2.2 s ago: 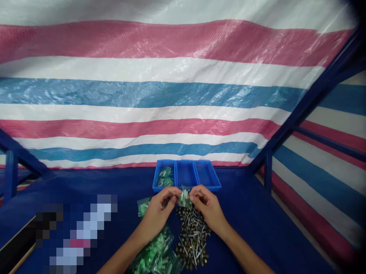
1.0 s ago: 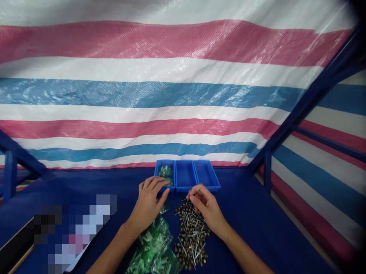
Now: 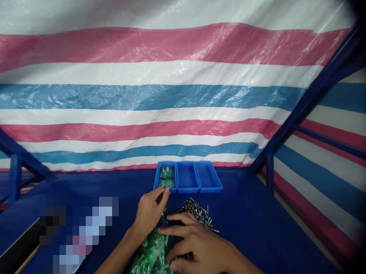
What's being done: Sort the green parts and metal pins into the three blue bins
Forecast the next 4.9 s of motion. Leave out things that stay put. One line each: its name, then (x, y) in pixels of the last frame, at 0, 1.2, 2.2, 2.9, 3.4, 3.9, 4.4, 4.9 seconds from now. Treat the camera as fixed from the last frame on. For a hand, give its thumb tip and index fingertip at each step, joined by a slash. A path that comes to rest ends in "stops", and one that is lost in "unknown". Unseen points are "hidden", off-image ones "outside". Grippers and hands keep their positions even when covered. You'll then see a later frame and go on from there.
small bag of green parts: (163, 232) (173, 223) (184, 202) (184, 203) (186, 202) (183, 195) (185, 199) (183, 199)
left hand: (169, 190)/(169, 199) (171, 193)/(171, 202) (182, 203)/(179, 209) (184, 205)/(184, 209) (185, 206)/(185, 207) (180, 198)/(180, 202) (183, 200)/(180, 208) (182, 200)/(175, 210)
right hand: outside/(166, 268) (178, 228)/(170, 214) (188, 202)/(188, 205) (186, 205)/(186, 205) (190, 200)/(188, 201) (187, 203)/(188, 205) (189, 200)/(190, 202) (189, 201)/(190, 206)

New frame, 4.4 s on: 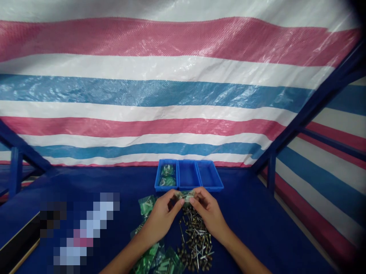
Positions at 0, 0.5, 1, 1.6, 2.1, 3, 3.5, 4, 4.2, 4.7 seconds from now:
small bag of green parts: (186, 197) (184, 197) (185, 195) (186, 195) (187, 193) (167, 172) stops
left hand: (184, 198)/(181, 206) (183, 198)/(176, 207) (182, 196)/(180, 200) (176, 194)/(182, 189) (179, 193)/(181, 195) (168, 188)/(169, 176) (178, 194)/(178, 176) (179, 191)/(178, 173) (180, 192)/(180, 175) (160, 181)/(160, 186)
right hand: (191, 198)/(192, 201) (190, 200)/(191, 204) (190, 199)/(190, 195) (195, 194)/(190, 195) (194, 194)/(199, 207) (194, 193)/(191, 196) (193, 195)/(189, 199) (191, 196)/(188, 200) (191, 197)/(187, 200) (185, 211)/(181, 211)

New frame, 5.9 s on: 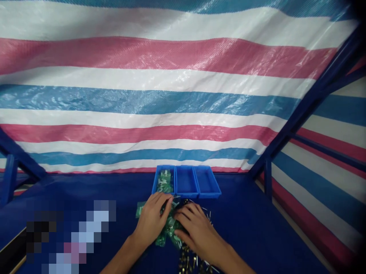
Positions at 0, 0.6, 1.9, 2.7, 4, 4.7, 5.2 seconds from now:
small bag of green parts: (171, 226) (179, 217) (182, 204) (186, 200) (165, 177) stops
left hand: (170, 201)/(174, 200) (177, 209)/(181, 202) (181, 203)/(177, 211) (172, 210)/(188, 199) (168, 197)/(170, 190) (163, 192)/(163, 184) (163, 195)/(167, 186)
right hand: (175, 233)/(172, 222) (185, 210)/(181, 216) (187, 207)/(189, 212) (191, 201)/(190, 207) (183, 210)/(178, 210) (182, 214)/(176, 209) (188, 216)/(176, 203)

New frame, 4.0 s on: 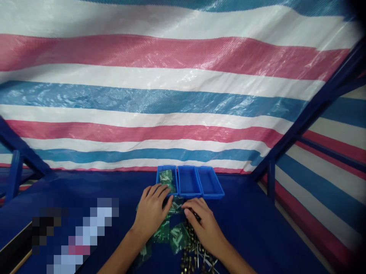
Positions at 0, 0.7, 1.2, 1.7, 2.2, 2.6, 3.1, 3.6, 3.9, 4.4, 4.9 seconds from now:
small bag of green parts: (176, 205) (175, 205) (176, 201) (181, 199) (186, 207) (187, 202) (185, 207) (185, 205) (184, 202) (187, 204) (169, 183)
left hand: (171, 197)/(173, 190) (165, 191)/(166, 184) (166, 194)/(170, 186) (174, 202)/(177, 193) (177, 207)/(183, 201) (179, 202)/(178, 213) (186, 210)/(178, 218) (188, 212)/(183, 216) (185, 208)/(182, 215) (177, 204)/(183, 196) (165, 189)/(167, 193)
right hand: (186, 210)/(181, 210) (184, 214)/(178, 209) (190, 216)/(179, 203) (200, 213)/(187, 202) (196, 206)/(190, 203) (194, 206)/(192, 214) (194, 207)/(190, 212) (190, 208)/(190, 214) (190, 208)/(190, 215) (192, 206)/(192, 214) (193, 206)/(189, 212)

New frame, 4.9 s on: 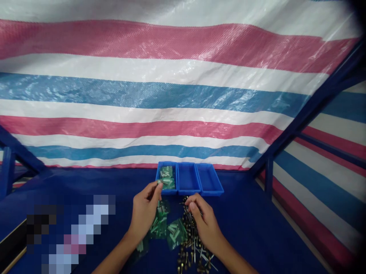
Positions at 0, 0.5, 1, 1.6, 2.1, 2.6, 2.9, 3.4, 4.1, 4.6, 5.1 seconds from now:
small bag of green parts: (176, 233) (176, 233) (175, 235) (176, 231) (184, 211) (187, 207) (186, 201) (183, 201) (187, 196) (184, 201) (167, 178)
left hand: (163, 186)/(164, 189) (168, 191)/(169, 178) (171, 195)/(171, 184) (171, 196)/(172, 184) (173, 205)/(187, 193) (178, 207)/(183, 205) (181, 205)/(179, 213) (181, 201)/(179, 212) (179, 200)/(176, 197) (176, 203)/(183, 197) (159, 183)/(160, 176)
right hand: (191, 203)/(186, 208) (191, 202)/(186, 207) (175, 226)/(177, 214) (173, 250)/(174, 222) (188, 206)/(185, 209) (195, 200)/(188, 200) (188, 205)/(190, 211) (193, 204)/(191, 192) (192, 199)/(190, 205) (193, 199)/(188, 200) (193, 199)/(188, 198)

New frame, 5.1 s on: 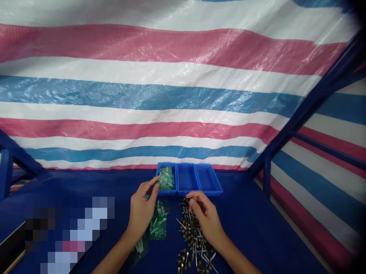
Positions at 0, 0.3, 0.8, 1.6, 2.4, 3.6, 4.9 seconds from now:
small bag of green parts: (158, 228) (158, 228) (158, 228) (158, 231) (186, 202) (183, 198) (166, 177)
left hand: (159, 184)/(159, 177) (168, 193)/(167, 180) (173, 197)/(176, 184) (161, 193)/(167, 184) (174, 205)/(184, 193) (174, 206)/(185, 197) (164, 193)/(171, 184)
right hand: (192, 199)/(187, 198) (189, 202)/(184, 200) (187, 203)/(183, 202) (163, 272)/(151, 233) (194, 196)/(187, 195) (192, 197)/(188, 196) (177, 223)/(167, 218)

